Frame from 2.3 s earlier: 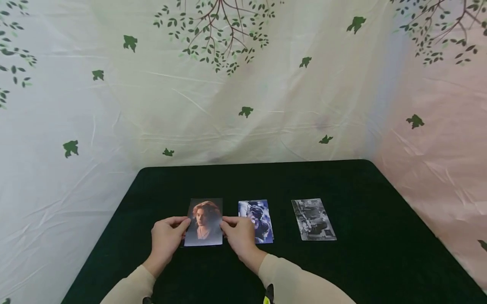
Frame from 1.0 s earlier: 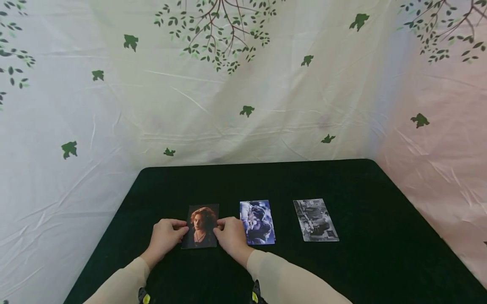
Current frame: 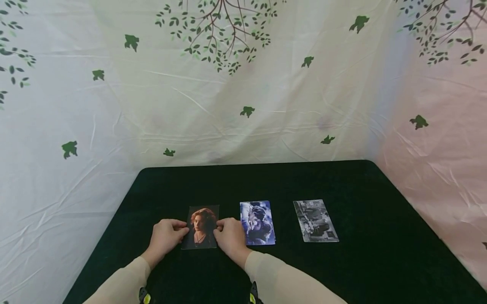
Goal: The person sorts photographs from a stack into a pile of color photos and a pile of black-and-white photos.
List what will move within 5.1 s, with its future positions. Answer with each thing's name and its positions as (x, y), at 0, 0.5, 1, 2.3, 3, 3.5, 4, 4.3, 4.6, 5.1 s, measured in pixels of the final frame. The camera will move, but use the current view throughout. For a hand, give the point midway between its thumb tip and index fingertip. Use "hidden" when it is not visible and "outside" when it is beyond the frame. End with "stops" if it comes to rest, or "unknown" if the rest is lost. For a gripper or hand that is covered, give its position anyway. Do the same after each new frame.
left hand: (188, 226) (190, 221) (236, 218) (246, 224) (246, 223) (245, 221) (244, 221) stops
right hand: (216, 226) (223, 218) (270, 215) (268, 219) (268, 219) (270, 215) stops

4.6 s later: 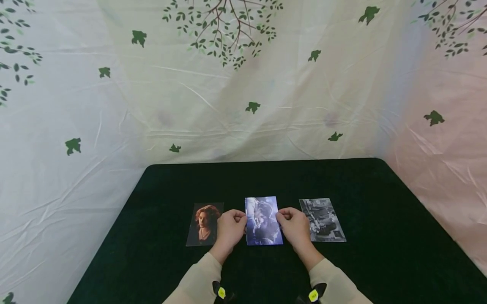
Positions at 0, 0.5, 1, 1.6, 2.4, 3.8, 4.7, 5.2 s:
blue-purple color photo: (263, 220) (262, 219) (242, 213) (205, 219) stops
left hand: (247, 216) (246, 214) (226, 207) (192, 213) (192, 216) (193, 218) (223, 212) (243, 212)
right hand: (279, 213) (277, 211) (258, 207) (220, 215) (219, 216) (220, 216) (273, 212) (273, 215)

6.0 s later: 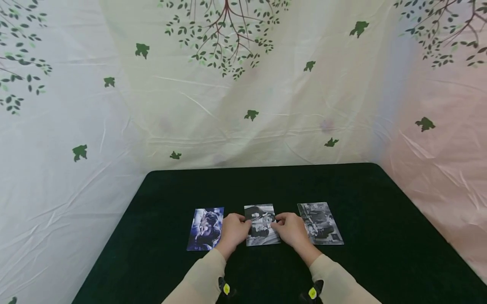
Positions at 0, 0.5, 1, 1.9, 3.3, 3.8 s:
black-and-white photo of person in stripes: (262, 225) (263, 221) (282, 217) (324, 223) (318, 225) (319, 226)
left hand: (249, 220) (250, 216) (266, 213) (309, 217) (304, 220) (304, 220)
right hand: (274, 221) (277, 216) (296, 208) (338, 216) (333, 223) (333, 224)

